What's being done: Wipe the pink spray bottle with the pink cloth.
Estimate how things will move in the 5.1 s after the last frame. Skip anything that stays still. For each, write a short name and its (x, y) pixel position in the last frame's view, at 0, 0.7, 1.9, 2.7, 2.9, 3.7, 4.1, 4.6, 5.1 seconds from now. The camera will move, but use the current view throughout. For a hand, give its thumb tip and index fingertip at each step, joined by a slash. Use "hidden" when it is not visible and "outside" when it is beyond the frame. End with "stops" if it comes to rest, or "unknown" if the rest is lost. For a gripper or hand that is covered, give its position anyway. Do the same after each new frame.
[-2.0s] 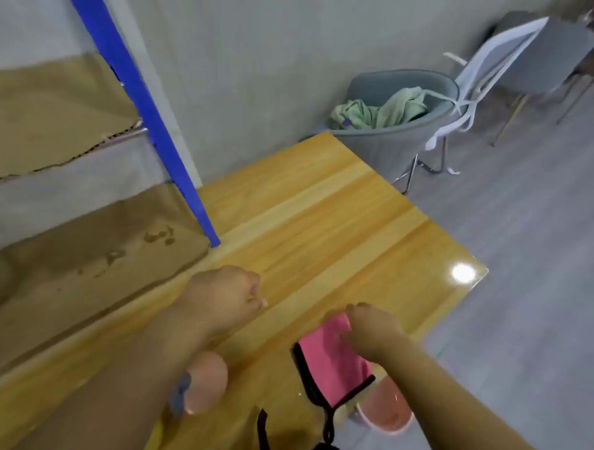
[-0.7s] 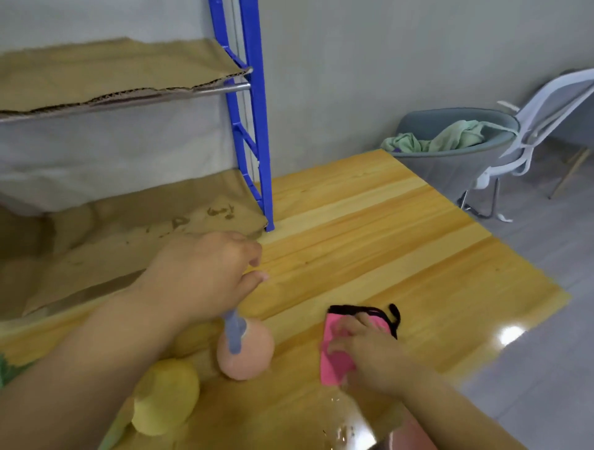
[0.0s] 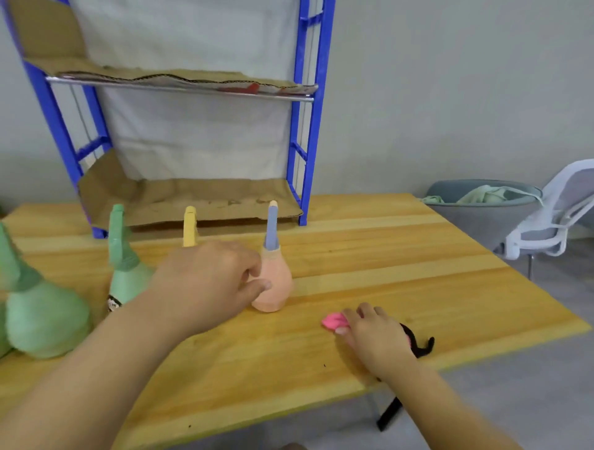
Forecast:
pink cloth with black trim: (338, 322) (332, 279) (302, 257) (316, 252) (326, 273) (309, 260) (282, 279) (284, 287) (311, 283)
pink spray bottle: (273, 274) (273, 272) (277, 294) (276, 294) (274, 290) (265, 291) (260, 293) (259, 293) (267, 293)
left hand: (276, 277)/(258, 277) (270, 286)/(264, 270) (270, 275)/(277, 257) (273, 275)/(278, 258) (288, 276)/(275, 243) (257, 255)/(268, 240) (259, 253)/(269, 240) (256, 253)/(270, 240) (267, 250)/(273, 233)
right hand: (341, 337)/(347, 318) (323, 265)/(320, 244) (289, 241)/(278, 234) (303, 229)/(296, 215) (315, 247)/(309, 233) (297, 244)/(308, 224) (279, 260)/(281, 253) (278, 267)/(280, 260) (305, 261)/(307, 258)

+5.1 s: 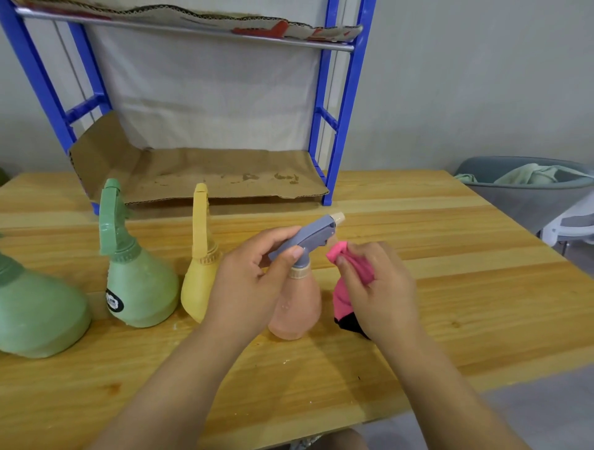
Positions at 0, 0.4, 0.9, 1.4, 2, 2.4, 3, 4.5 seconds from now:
pink cloth with black trim: (348, 283) (350, 279) (362, 294) (367, 312) (397, 328) (397, 335) (355, 315) (299, 314)
pink spray bottle: (296, 295) (297, 295) (299, 295) (298, 293) (317, 308) (316, 309) (304, 314) (284, 319)
left hand: (299, 244)/(308, 224) (296, 245)/(305, 223) (297, 245)/(312, 225) (292, 241)/(311, 219) (356, 259)/(343, 236) (316, 262)/(323, 242) (278, 264)/(292, 238) (295, 265)/(295, 248)
right hand: (342, 256)/(344, 252) (344, 250)/(343, 233) (347, 262)/(342, 243) (343, 274)/(342, 258) (379, 290)/(377, 271) (380, 292)/(380, 277) (343, 281)/(347, 255) (297, 290)/(296, 277)

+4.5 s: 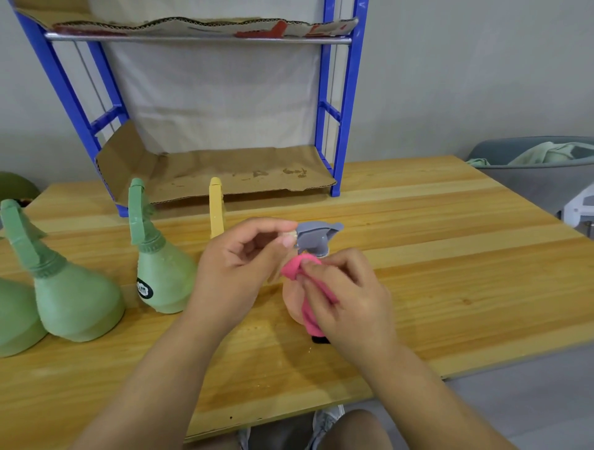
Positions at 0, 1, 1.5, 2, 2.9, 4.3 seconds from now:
pink cloth with black trim: (311, 289) (363, 320) (368, 308) (357, 241) (338, 216) (349, 226)
pink spray bottle: (296, 289) (313, 284) (314, 280) (321, 225) (314, 204) (325, 216)
left hand: (303, 241)/(303, 226) (309, 303)/(294, 265) (331, 310)/(312, 253) (341, 248)/(320, 207) (317, 223)/(301, 196) (332, 228)/(315, 207)
right hand: (307, 268)/(306, 256) (350, 290)/(352, 278) (361, 293)/(364, 262) (352, 224)/(355, 202) (335, 198)/(330, 177) (352, 197)/(346, 204)

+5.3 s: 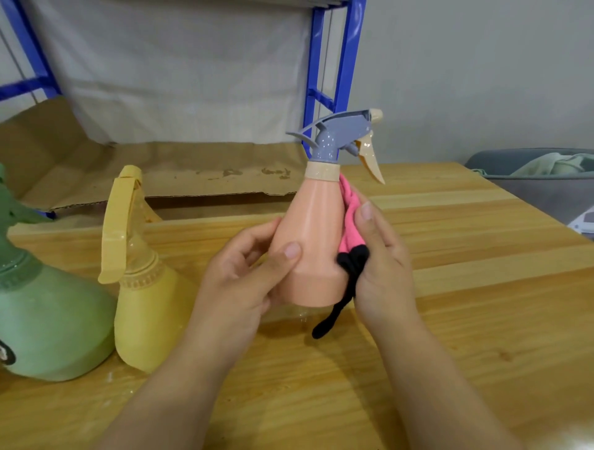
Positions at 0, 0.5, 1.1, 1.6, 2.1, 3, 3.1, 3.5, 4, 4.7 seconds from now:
pink cloth with black trim: (351, 234) (366, 234) (365, 226) (374, 228) (357, 220) (344, 231) (344, 230) (352, 226) (356, 237) (345, 230)
pink spray bottle: (314, 227) (322, 221) (317, 218) (320, 213) (316, 217) (291, 198) (293, 195) (301, 186) (307, 193) (293, 203)
left hand: (301, 257)/(297, 221) (309, 270)/(299, 225) (307, 262)/(308, 232) (322, 268)/(309, 227) (320, 270)/(314, 221) (304, 240)/(288, 202) (307, 259)/(272, 204) (301, 246)/(275, 202) (297, 233)/(292, 208) (298, 226)/(294, 202)
right hand: (348, 197)/(331, 186) (366, 203)/(340, 191) (357, 193)/(336, 184) (367, 196)/(338, 181) (365, 207)/(349, 176) (331, 229)/(334, 191) (335, 217)/(322, 194) (350, 216)/(339, 185) (356, 206)/(332, 191) (330, 229)/(328, 193)

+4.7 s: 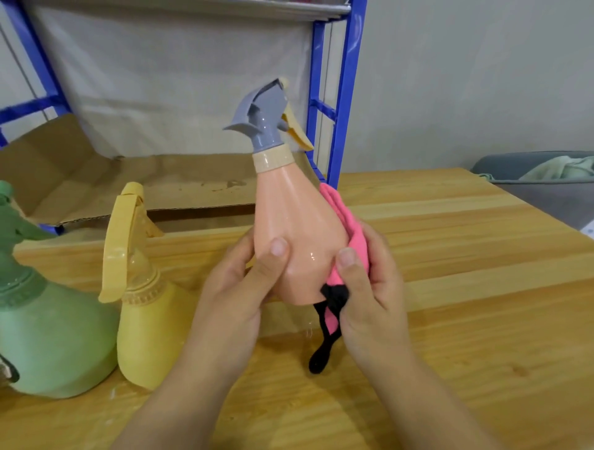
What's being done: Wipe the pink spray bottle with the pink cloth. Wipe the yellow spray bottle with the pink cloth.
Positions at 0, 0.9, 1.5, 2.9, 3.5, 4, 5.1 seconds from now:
pink cloth with black trim: (348, 243) (360, 264) (370, 259) (439, 291) (414, 334) (321, 382) (240, 353)
pink spray bottle: (294, 218) (292, 234) (283, 261) (381, 254) hidden hidden hidden
yellow spray bottle: (151, 315) (151, 315) (151, 315) (151, 315) (151, 315) (149, 330) (170, 404)
left hand: (299, 242)/(296, 215) (306, 284)/(305, 236) (327, 295)/(281, 236) (345, 301)/(302, 256) (302, 353)/(282, 324) (138, 353)/(104, 296) (157, 386)/(177, 316)
right hand: (333, 244)/(330, 205) (342, 236)/(314, 219) (344, 257)/(351, 244) (410, 294)/(418, 264) (403, 355)/(381, 310) (287, 358)/(290, 313) (213, 318)/(191, 281)

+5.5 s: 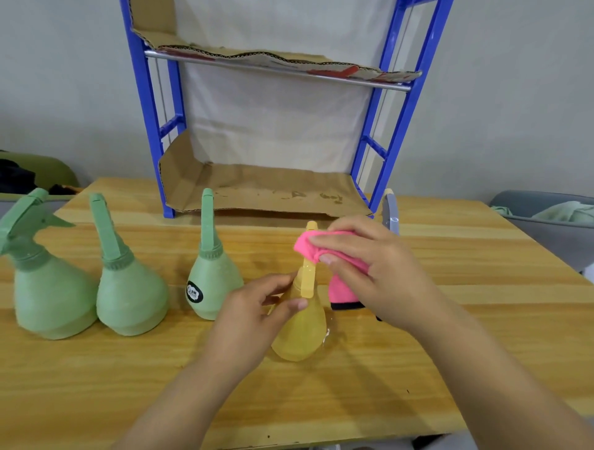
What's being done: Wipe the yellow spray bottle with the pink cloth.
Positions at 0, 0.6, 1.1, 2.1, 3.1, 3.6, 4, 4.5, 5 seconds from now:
pink cloth with black trim: (339, 263) (350, 261) (374, 293) (324, 313) (354, 298) (366, 329) (372, 344) (383, 332) (327, 283)
yellow spray bottle: (303, 320) (302, 318) (302, 314) (290, 317) (303, 313) (300, 308) (318, 320) (314, 305) (302, 311)
left hand: (309, 304)/(309, 279) (311, 303)/(307, 274) (314, 289)/(305, 260) (302, 276)/(301, 260) (308, 270)/(316, 253) (301, 253)/(317, 242) (359, 276)/(341, 244) (313, 261)/(329, 242) (299, 261)/(302, 239)
right hand: (324, 254)/(309, 237) (335, 239)/(324, 219) (360, 273)/(364, 243) (314, 292)/(316, 278) (343, 273)/(349, 258) (341, 299)/(341, 280) (350, 312)/(349, 291) (366, 301)/(373, 284) (319, 261)/(325, 244)

